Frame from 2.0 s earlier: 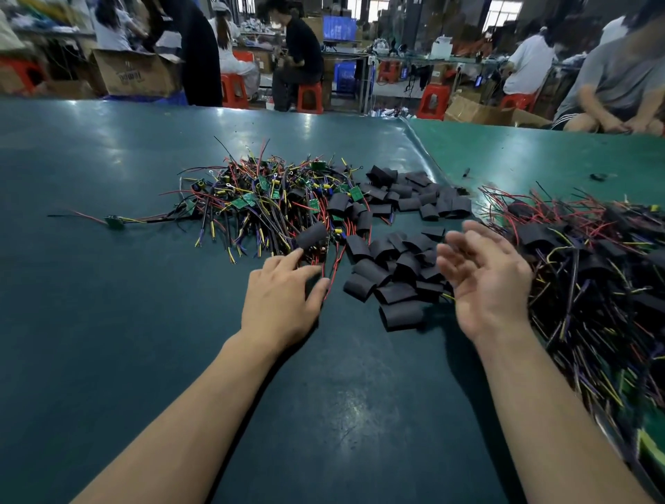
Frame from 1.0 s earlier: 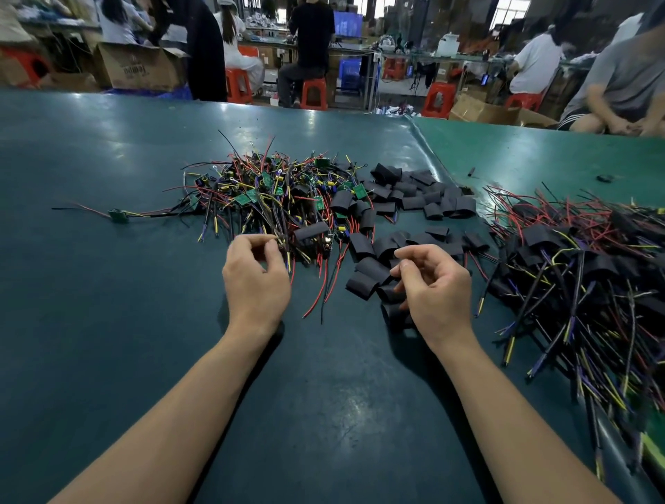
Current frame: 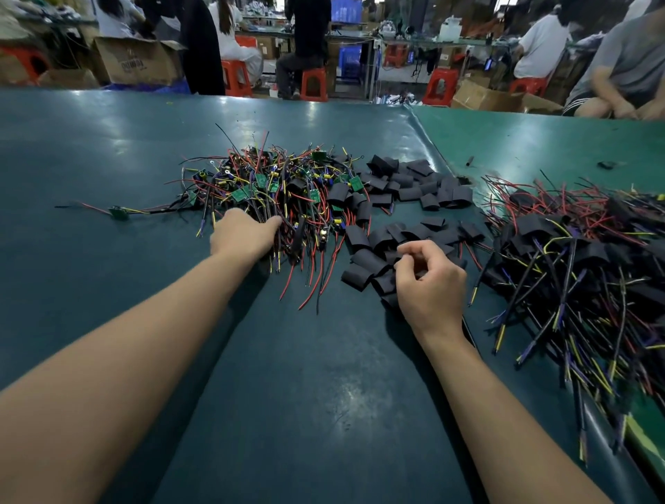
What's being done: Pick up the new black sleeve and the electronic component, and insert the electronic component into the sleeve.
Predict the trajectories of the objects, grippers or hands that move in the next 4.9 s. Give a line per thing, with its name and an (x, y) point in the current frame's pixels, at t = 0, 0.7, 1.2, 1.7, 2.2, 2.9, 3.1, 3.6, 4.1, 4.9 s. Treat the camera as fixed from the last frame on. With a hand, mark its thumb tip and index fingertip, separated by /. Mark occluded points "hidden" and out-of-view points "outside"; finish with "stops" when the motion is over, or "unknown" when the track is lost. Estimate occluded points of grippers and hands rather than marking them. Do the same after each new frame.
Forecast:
green circuit board with wires: hidden (272, 149) (442, 255) (435, 244) (444, 251) (436, 264) (435, 265) (438, 257) (441, 264) (430, 232)
black sleeve: (391, 302) (391, 302) (391, 302) (391, 302) (391, 302) (391, 302) (391, 302) (354, 305) (329, 271) (302, 258)
green circuit board with wires: hidden hidden hidden (411, 294) (400, 287) (209, 215) stops
left hand: (279, 211)/(257, 237) (273, 161)/(272, 182) (381, 293)/(375, 297) (323, 280)/(334, 272) (304, 275)/(308, 271) (273, 243)/(258, 234) (358, 290)/(354, 278) (369, 308)/(368, 290) (336, 267)/(328, 250) (316, 256)/(296, 230)
right hand: (409, 255)/(400, 249) (407, 251)/(409, 234) (434, 227)/(412, 235) (443, 224)/(407, 275) (451, 230)/(443, 269) (429, 239)/(427, 281) (436, 239)/(424, 280) (442, 248)/(428, 280) (443, 247)/(410, 287) (432, 240)/(419, 246)

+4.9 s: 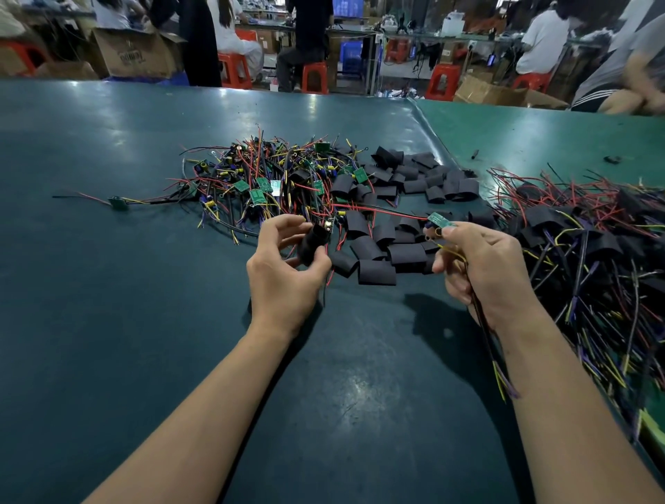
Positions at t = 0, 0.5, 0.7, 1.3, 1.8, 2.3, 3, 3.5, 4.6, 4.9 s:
green circuit board with wires: (439, 221) (443, 220) (439, 223) (423, 236) (420, 244) (444, 241) (397, 256) (380, 260) (382, 263) (377, 265)
black sleeve: (313, 242) (312, 239) (314, 240) (301, 240) (298, 240) (317, 245) (340, 258) (344, 260) (359, 269) (357, 271)
left hand: (321, 246)/(301, 219) (321, 243)/(300, 215) (322, 243)/(300, 215) (314, 240)/(292, 217) (313, 241)/(292, 219) (327, 251)/(317, 223) (346, 271)/(351, 238) (350, 270)/(357, 239) (361, 279)/(366, 246) (364, 281)/(368, 241)
right hand: (441, 230)/(428, 236) (441, 229)/(434, 229) (437, 234)/(429, 225) (422, 247)/(414, 226) (419, 256)/(409, 234) (444, 253)/(433, 241) (402, 266)/(389, 254) (388, 253)/(380, 262) (387, 246)/(387, 259) (381, 250)/(384, 267)

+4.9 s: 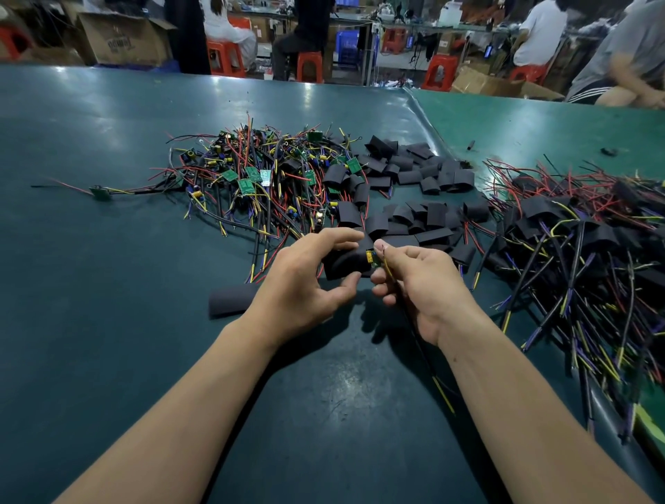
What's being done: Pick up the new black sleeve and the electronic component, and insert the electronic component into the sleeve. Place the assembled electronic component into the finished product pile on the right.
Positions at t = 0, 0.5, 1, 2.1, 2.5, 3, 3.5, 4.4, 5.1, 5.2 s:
green circuit board with wires: (369, 257) (366, 263) (362, 262) (336, 274) (339, 276) (351, 270) (369, 245) (373, 237) (548, 176) hidden
black sleeve: (346, 262) (342, 264) (339, 263) (332, 274) (335, 275) (341, 270) (358, 246) (368, 237) (548, 176) hidden
left hand: (355, 273)/(359, 231) (353, 275)/(351, 243) (353, 273)/(353, 240) (335, 275)/(323, 277) (344, 276)/(344, 248) (351, 283)/(353, 211) (338, 252)/(346, 221) (342, 257)/(353, 222) (342, 247)/(340, 222) (334, 246)/(332, 223)
right hand: (374, 241)/(376, 258) (369, 245)/(369, 263) (363, 255)/(364, 260) (338, 263)/(340, 267) (347, 260)/(347, 257) (353, 269)/(357, 274) (380, 239)/(372, 250) (389, 226)/(361, 254) (580, 179)/(528, 202) (595, 199)/(537, 215)

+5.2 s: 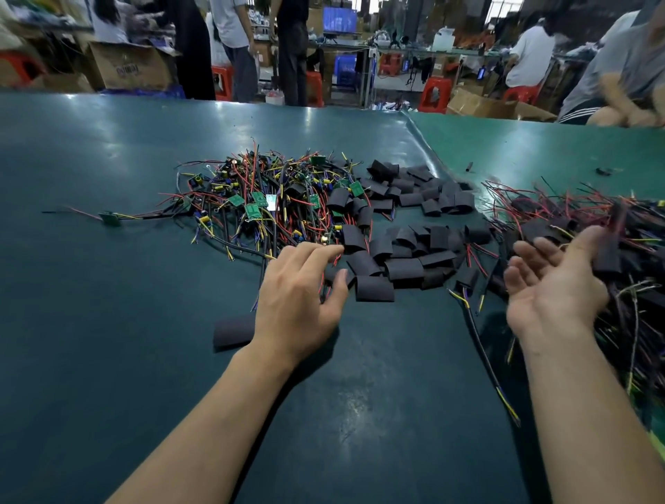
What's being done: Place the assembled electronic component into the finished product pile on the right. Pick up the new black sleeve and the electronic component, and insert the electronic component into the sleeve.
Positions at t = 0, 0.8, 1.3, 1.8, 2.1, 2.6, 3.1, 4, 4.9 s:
green circuit board with wires: hidden hidden hidden (263, 212) (369, 222) (393, 254) (444, 241) (433, 246) (444, 241)
black sleeve: (374, 289) (374, 289) (374, 289) (374, 289) (374, 289) (374, 289) (373, 294) (321, 272) (326, 273)
left hand: (340, 272)/(338, 249) (263, 311)/(286, 299) (272, 267)/(267, 264) (242, 230)/(250, 217) (328, 276)/(347, 261) (346, 284)/(360, 259) (366, 319)/(370, 295) (329, 280)/(322, 258) (333, 284)/(324, 256)
right hand: (594, 226)/(538, 241) (386, 273)/(388, 270) (403, 262)/(401, 264) (398, 262)/(394, 262) (369, 272)/(394, 219) (396, 270)/(384, 255) (468, 233)/(463, 235) (437, 241)/(440, 232) (445, 239)/(459, 229)

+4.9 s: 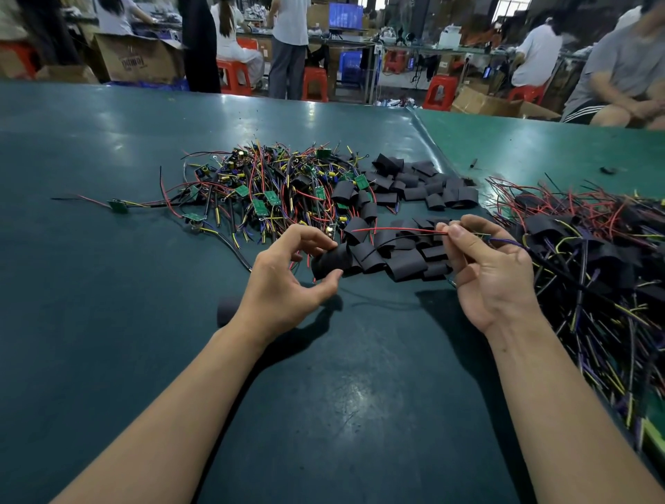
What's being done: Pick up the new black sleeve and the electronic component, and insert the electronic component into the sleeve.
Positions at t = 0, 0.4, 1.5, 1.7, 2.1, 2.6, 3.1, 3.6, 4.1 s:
green circuit board with wires: (449, 232) (442, 230) (444, 231) (436, 235) (436, 234) (432, 237) (430, 247) (390, 251) (378, 262)
black sleeve: (331, 261) (335, 262) (333, 259) (323, 250) (322, 250) (321, 250) (328, 255) (339, 265) (346, 270)
left hand: (338, 272)/(331, 244) (342, 274)/(332, 244) (343, 269)/(329, 242) (332, 259)/(317, 234) (330, 260)/(314, 234) (330, 259)/(313, 232) (337, 265)/(327, 237) (344, 279)/(341, 249) (352, 282)/(348, 252)
right hand: (450, 230)/(464, 220) (440, 228)/(454, 222) (440, 230)/(456, 224) (433, 231)/(447, 224) (433, 233)/(442, 224) (431, 237)/(439, 224) (425, 244)/(438, 236) (384, 249)/(391, 235) (389, 244)/(393, 250)

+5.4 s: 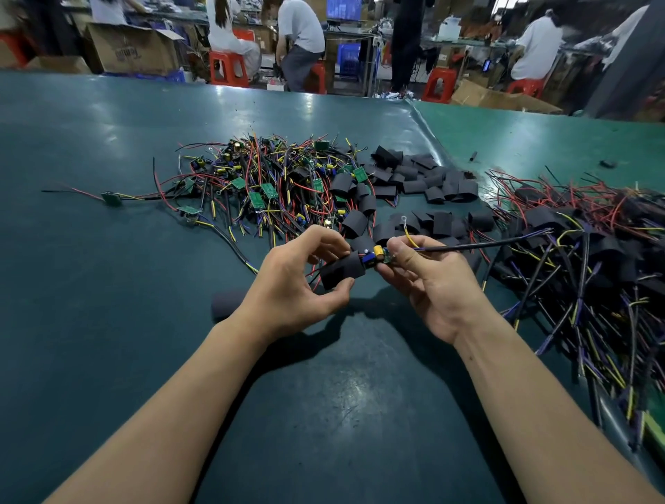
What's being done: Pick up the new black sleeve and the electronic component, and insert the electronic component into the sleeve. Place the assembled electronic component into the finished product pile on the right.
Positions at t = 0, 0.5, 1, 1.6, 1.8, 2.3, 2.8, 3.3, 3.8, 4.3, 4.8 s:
green circuit board with wires: (373, 256) (367, 259) (357, 256) (352, 262) (381, 230) hidden hidden hidden hidden hidden hidden
black sleeve: (342, 269) (343, 267) (341, 260) (346, 263) (378, 230) hidden hidden hidden hidden hidden hidden
green circuit board with wires: hidden hidden hidden hidden hidden hidden hidden (410, 226) (419, 230) (418, 228) (441, 230)
black sleeve: (347, 256) (347, 256) (347, 256) (347, 256) (347, 256) (347, 256) (347, 256) (345, 264) (344, 272) (371, 332) (339, 298)
left hand: (351, 279)/(347, 248) (349, 276)/(345, 249) (348, 268)/(343, 242) (353, 275)/(351, 246) (351, 263)/(346, 237) (300, 258)/(291, 246) (273, 254)/(270, 238) (361, 288)/(364, 275) (358, 282)/(353, 256) (400, 361)/(384, 313) (361, 307)/(353, 284)
right hand: (389, 243)/(392, 245) (378, 250)/(382, 253) (371, 246)/(367, 255) (355, 262)/(347, 283) (385, 236)/(376, 254) (466, 224)/(446, 230) (438, 229)/(420, 242) (374, 255)/(404, 201) (418, 229)/(413, 223) (428, 223)/(418, 219) (465, 212)/(440, 215)

